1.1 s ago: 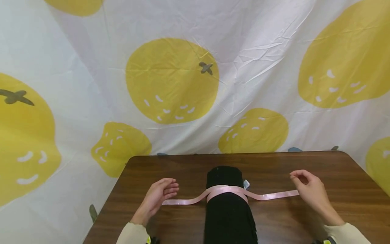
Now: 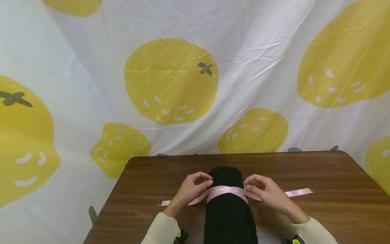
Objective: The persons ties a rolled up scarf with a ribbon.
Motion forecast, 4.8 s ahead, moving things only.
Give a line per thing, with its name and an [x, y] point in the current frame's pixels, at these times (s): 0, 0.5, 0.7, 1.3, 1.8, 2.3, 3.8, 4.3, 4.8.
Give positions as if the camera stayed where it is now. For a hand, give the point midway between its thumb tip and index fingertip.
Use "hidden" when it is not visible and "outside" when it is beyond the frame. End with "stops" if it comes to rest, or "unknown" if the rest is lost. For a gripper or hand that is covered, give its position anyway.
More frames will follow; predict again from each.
left hand: [213, 178] [219, 184] [218, 185] [217, 188] [218, 187] [216, 187] [207, 193] [207, 197] [207, 198]
right hand: [244, 182] [237, 185] [236, 185] [237, 189] [235, 189] [236, 189] [248, 197] [252, 199] [252, 199]

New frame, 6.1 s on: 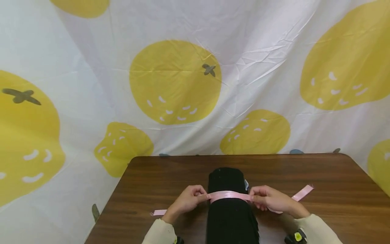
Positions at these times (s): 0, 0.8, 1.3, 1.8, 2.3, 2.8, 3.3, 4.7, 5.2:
left hand: [210, 193] [208, 188] [208, 186] [209, 185] [209, 179] [209, 175] [212, 175] [221, 171] [226, 174]
right hand: [250, 196] [249, 193] [248, 192] [246, 189] [244, 182] [243, 176] [241, 173] [226, 178] [228, 178]

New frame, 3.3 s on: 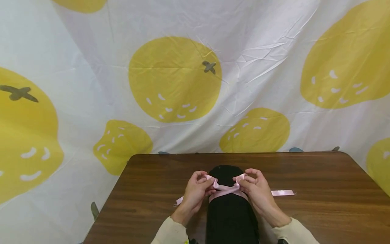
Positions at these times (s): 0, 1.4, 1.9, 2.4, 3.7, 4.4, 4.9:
left hand: [212, 173] [221, 169] [226, 173] [225, 174] [228, 180] stops
right hand: [240, 171] [226, 176] [228, 177] [227, 177] [228, 180] [228, 183] [228, 186]

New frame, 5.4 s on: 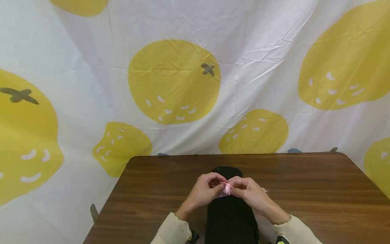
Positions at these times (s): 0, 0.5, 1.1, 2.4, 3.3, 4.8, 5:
right hand: [225, 185] [226, 183] [225, 184] [230, 172] [237, 172] stops

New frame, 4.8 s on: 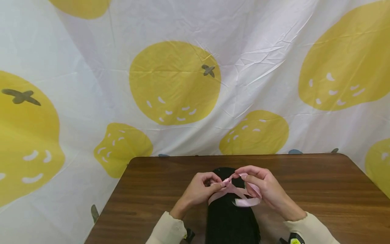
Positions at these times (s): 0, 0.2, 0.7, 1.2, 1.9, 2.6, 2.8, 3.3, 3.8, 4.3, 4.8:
left hand: [224, 182] [223, 182] [222, 180] [217, 182] [211, 183] [206, 184] [205, 183] [204, 184] [202, 184] [201, 186] [200, 187]
right hand: [238, 171] [239, 172] [239, 176] [242, 178] [245, 180] [247, 181] [248, 181] [252, 182] [254, 184] stops

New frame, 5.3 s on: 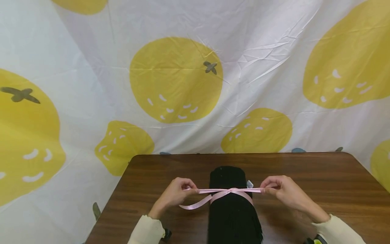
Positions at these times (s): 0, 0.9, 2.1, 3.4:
left hand: [200, 188] [200, 192] [184, 185] [170, 193]
right hand: [260, 186] [260, 195] [277, 194] [289, 196]

